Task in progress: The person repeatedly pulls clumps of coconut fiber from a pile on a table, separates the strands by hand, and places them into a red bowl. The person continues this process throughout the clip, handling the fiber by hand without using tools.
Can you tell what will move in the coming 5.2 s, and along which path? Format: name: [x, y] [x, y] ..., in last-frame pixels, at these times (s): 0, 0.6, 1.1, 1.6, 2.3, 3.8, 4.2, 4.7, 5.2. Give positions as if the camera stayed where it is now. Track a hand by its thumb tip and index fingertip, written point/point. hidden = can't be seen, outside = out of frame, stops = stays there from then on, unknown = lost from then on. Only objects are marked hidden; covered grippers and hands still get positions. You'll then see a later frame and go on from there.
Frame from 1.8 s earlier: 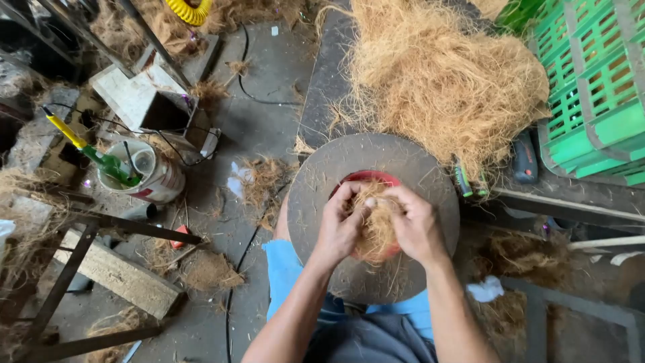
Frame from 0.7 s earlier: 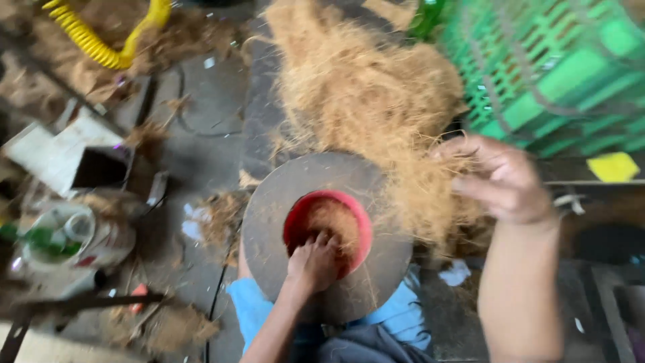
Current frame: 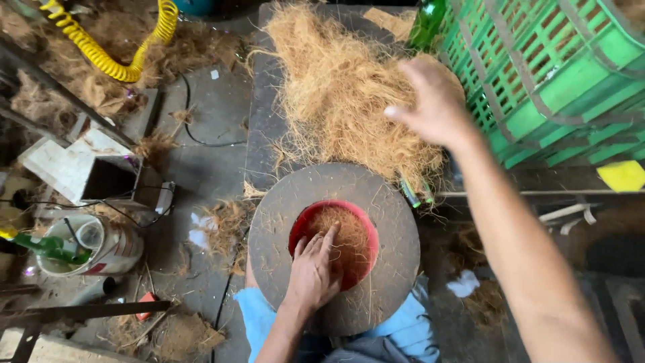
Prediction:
wispy tuft of coconut fiber: hidden [395, 137] [385, 154] [381, 166] [393, 136] [300, 80] [403, 124] [323, 245] [321, 226]
left hand: [339, 270]/[335, 225] [355, 152]/[368, 95] [352, 142]/[372, 107] [351, 141]/[366, 105] [358, 166]/[355, 105] [363, 159]/[353, 111] [362, 168]/[340, 109] [292, 238]/[290, 241] [340, 247]/[322, 228]
right hand: [387, 110]/[396, 64] [402, 140]/[391, 134] [399, 165]/[389, 160] [392, 189]/[386, 185] [402, 141]/[401, 146] [313, 96]/[291, 77] [395, 143]/[377, 111] [351, 241]/[353, 230] [346, 240]/[347, 236]

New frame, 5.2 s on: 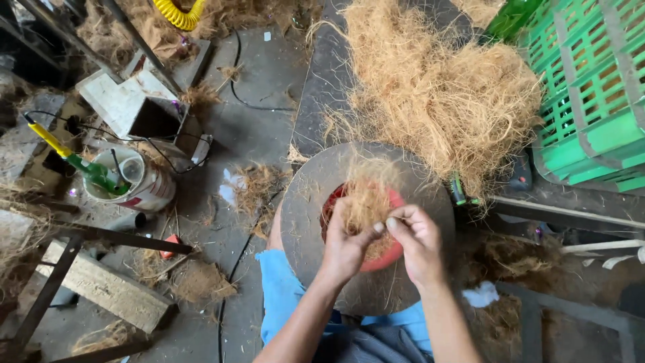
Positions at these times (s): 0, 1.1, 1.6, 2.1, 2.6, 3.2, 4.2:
wispy tuft of coconut fiber: [367, 202] [363, 219] [364, 224] [361, 261] [335, 226] [426, 207] hidden
left hand: [384, 226]/[368, 204] [351, 213]/[347, 205] [374, 230]/[341, 188] [362, 252]/[353, 263] [303, 193]/[310, 197] [356, 225]/[341, 194] [424, 159]/[441, 116]
right hand: [389, 221]/[390, 217] [383, 225]/[377, 215] [380, 215]/[375, 213] [525, 170]/[528, 175] [350, 225]/[346, 221] [438, 212]/[431, 191] [469, 146]/[458, 137]

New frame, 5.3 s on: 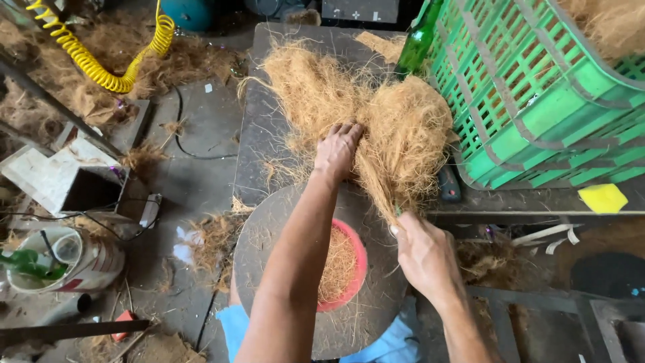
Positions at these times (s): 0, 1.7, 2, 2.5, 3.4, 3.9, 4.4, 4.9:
large clump of coconut fiber: [381, 192] [587, 184] [314, 256] [311, 255] [297, 253] [212, 269] [264, 264] [307, 273]
left hand: [336, 151]/[361, 123] [353, 160]/[348, 109] [307, 246]/[288, 225] [232, 264]/[233, 262] [260, 255]/[241, 247] [203, 261]/[180, 260] [254, 263]/[227, 249] [298, 284]/[277, 254]
right hand: [401, 232]/[399, 232] [574, 168]/[577, 144] [361, 237]/[366, 226] [372, 219]/[372, 221] [369, 212]/[363, 214] [344, 219]/[337, 193] [391, 140]/[401, 123] [362, 232]/[355, 228]

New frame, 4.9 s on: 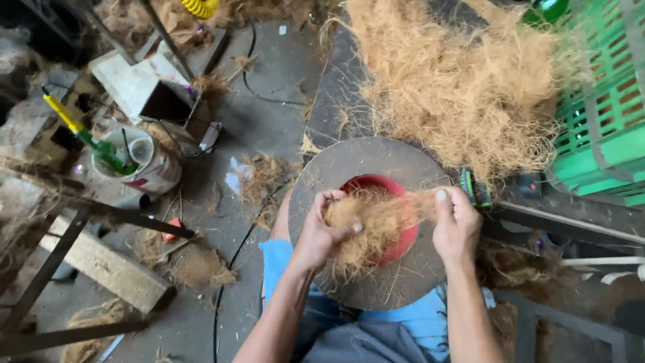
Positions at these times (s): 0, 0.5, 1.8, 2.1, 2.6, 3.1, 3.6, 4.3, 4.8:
large clump of coconut fiber: [368, 222] [380, 213] [366, 215] [374, 211] [381, 212] [373, 215] [377, 216] [378, 224] [375, 221]
left hand: [358, 229]/[342, 197] [373, 230]/[367, 208] [334, 197]/[328, 193] [370, 207]/[361, 192] [352, 209]/[340, 201] [364, 219]/[358, 206] [375, 221]/[369, 204] [345, 211]/[338, 204] [346, 215]/[344, 211]
right hand: [435, 196]/[427, 192] [397, 205]/[395, 204] [454, 202]/[449, 201] [384, 213]/[389, 201] [432, 205]/[422, 203] [414, 210]/[407, 215] [382, 219]/[378, 223] [413, 218]/[407, 217] [454, 203]/[442, 206]

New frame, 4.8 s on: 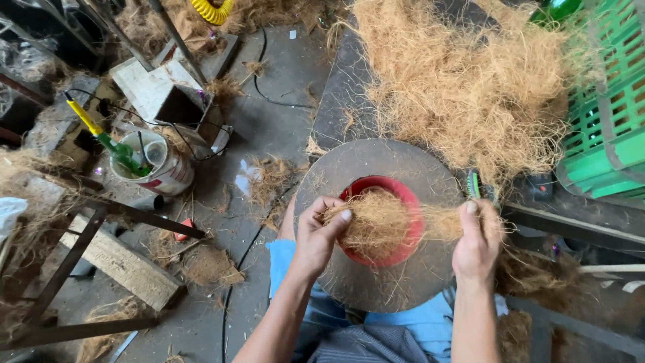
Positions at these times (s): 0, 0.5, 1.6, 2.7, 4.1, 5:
large clump of coconut fiber: [378, 222] [377, 222] [364, 211] [373, 217] [381, 220] [388, 215]
left hand: [349, 215]/[347, 212] [356, 210]/[353, 196] [349, 213]/[338, 195] [332, 203]/[339, 207] [367, 229]/[358, 219] [396, 239]/[381, 184]
right hand: [457, 203]/[446, 207] [399, 212]/[397, 212] [455, 205]/[449, 211] [446, 223]/[446, 224] [402, 215]/[401, 209] [413, 202]/[410, 199]

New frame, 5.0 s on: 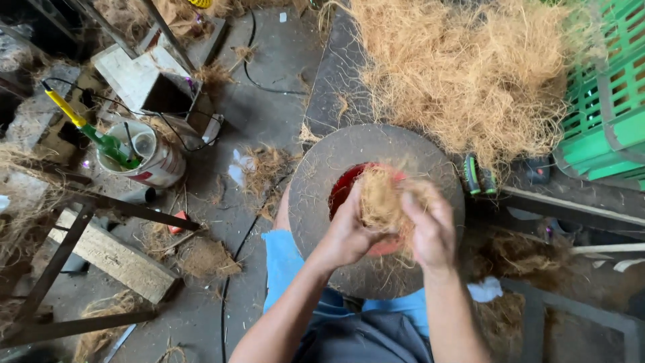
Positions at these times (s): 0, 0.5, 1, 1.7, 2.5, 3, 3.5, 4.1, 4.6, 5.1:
large clump of coconut fiber: [386, 204] [375, 215] [377, 212] [378, 208] [386, 216] [379, 215] [376, 214] [370, 213] [371, 217] [365, 215]
left hand: [395, 228]/[378, 172] [367, 221]/[355, 175] [348, 200]/[350, 197] [350, 206]/[341, 192] [387, 219]/[381, 200] [340, 194]/[343, 191] [341, 204]/[344, 199] [354, 210]/[353, 208] [347, 201]/[345, 195] [349, 203]/[347, 198]
right hand: [411, 190]/[409, 187] [383, 210]/[379, 205] [415, 196]/[418, 175] [450, 189]/[443, 189] [403, 197]/[397, 190] [439, 203]/[436, 202] [445, 185]/[433, 191] [429, 191]/[443, 180] [416, 198]/[426, 182] [399, 220]/[394, 217]

